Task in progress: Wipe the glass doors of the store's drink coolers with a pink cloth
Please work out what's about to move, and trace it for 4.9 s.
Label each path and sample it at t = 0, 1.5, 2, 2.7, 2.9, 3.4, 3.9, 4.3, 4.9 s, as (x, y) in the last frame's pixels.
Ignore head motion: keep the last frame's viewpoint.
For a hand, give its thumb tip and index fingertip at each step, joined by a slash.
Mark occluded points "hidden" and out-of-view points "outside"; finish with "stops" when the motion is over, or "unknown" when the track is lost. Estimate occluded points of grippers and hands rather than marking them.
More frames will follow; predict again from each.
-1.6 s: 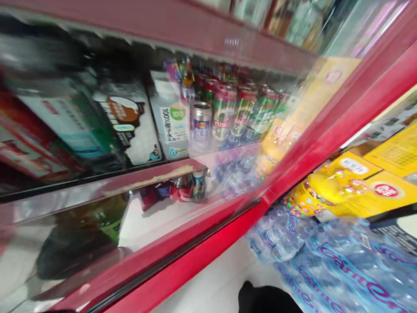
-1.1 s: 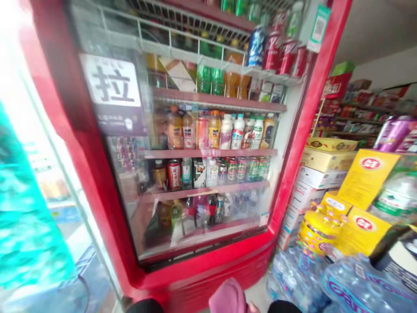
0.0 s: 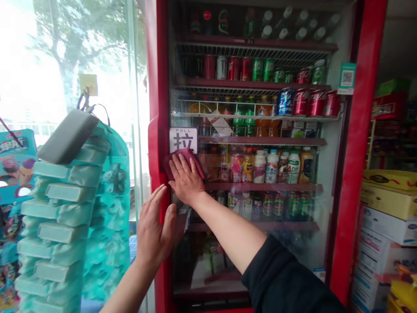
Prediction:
pink cloth: (185, 163) (263, 152) (242, 157) (318, 159) (282, 165) (325, 163) (282, 182) (328, 189) (229, 187)
left hand: (174, 206)/(168, 187) (224, 179)/(219, 159) (241, 179)/(238, 157) (258, 183)/(259, 162) (263, 184)/(266, 163) (270, 188)/(274, 167) (268, 192)/(270, 171) (257, 199)/(257, 177) (224, 209)/(220, 189)
right hand: (167, 182)/(168, 161) (253, 166)/(257, 148) (231, 176)/(225, 163) (301, 160)/(317, 149) (273, 178)/(272, 161) (308, 171)/(319, 154) (272, 198)/(272, 181) (310, 192)/(329, 182) (219, 203)/(217, 187)

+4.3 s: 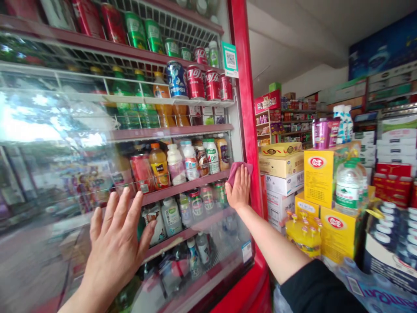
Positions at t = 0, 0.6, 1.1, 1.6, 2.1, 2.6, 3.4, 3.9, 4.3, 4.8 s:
pink cloth: (240, 174) (120, 212) (149, 192) outside (175, 193) (18, 263) (203, 188) (151, 212) (215, 177) (237, 178)
left hand: (153, 220)/(141, 192) (90, 266)/(67, 236) outside outside outside outside (117, 274)/(97, 244) (137, 260)/(119, 229) (163, 244)/(148, 216) (148, 248)/(130, 219)
right hand: (227, 181)/(239, 167) (101, 248)/(90, 223) (143, 222)/(123, 203) outside (157, 213)/(162, 187) outside (188, 199)/(194, 178) (143, 238)/(121, 227) (204, 194)/(201, 176) (226, 184)/(239, 170)

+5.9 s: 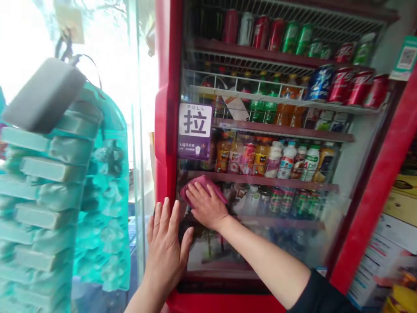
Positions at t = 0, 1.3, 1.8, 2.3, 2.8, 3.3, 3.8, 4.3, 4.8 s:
pink cloth: (203, 189) (255, 117) (209, 117) (331, 129) (267, 134) (358, 144) (332, 143) (320, 167) (346, 191)
left hand: (187, 228)/(179, 203) (184, 210)/(173, 184) (197, 208)/(188, 181) (235, 204)/(231, 180) (262, 177)/(255, 150) (281, 175)/(279, 148) (298, 180)/(299, 153) (291, 184)/(291, 158) (260, 212)/(255, 185)
right hand: (191, 208)/(185, 190) (236, 123)/(253, 104) (195, 132)/(195, 108) (309, 134)/(331, 118) (254, 153)/(253, 132) (337, 144)/(362, 133) (311, 160)/(319, 138) (296, 173)/(315, 156) (323, 190)/(342, 179)

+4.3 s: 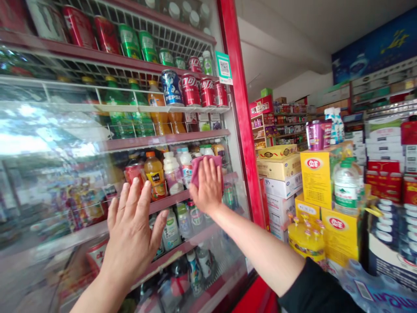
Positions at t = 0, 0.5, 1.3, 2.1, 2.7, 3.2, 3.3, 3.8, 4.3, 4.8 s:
pink cloth: (207, 170) (236, 181) (202, 211) outside (149, 242) outside outside outside (88, 302) (103, 287)
left hand: (165, 211)/(149, 181) (128, 279)/(103, 245) outside/(71, 294) outside outside outside outside outside outside outside/(106, 288)
right hand: (190, 184)/(199, 161) (222, 188)/(232, 171) (190, 229)/(195, 205) outside (130, 272)/(137, 239) outside outside outside outside (110, 309)/(107, 306)

